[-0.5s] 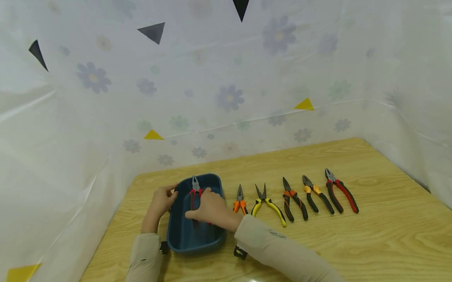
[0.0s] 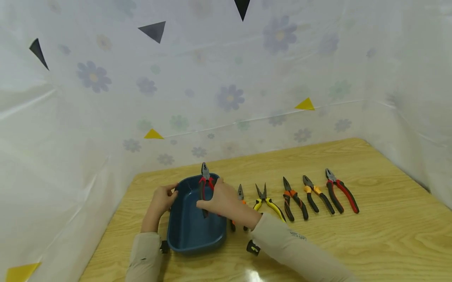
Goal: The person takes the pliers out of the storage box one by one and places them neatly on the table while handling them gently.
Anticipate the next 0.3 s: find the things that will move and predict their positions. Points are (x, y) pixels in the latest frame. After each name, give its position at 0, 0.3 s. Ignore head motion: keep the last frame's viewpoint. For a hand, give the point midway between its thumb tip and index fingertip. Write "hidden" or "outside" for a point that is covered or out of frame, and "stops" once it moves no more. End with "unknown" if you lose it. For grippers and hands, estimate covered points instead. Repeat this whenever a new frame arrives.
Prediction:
red and black combination pliers: (207, 183) (226, 176)
right hand: (211, 190) (226, 185)

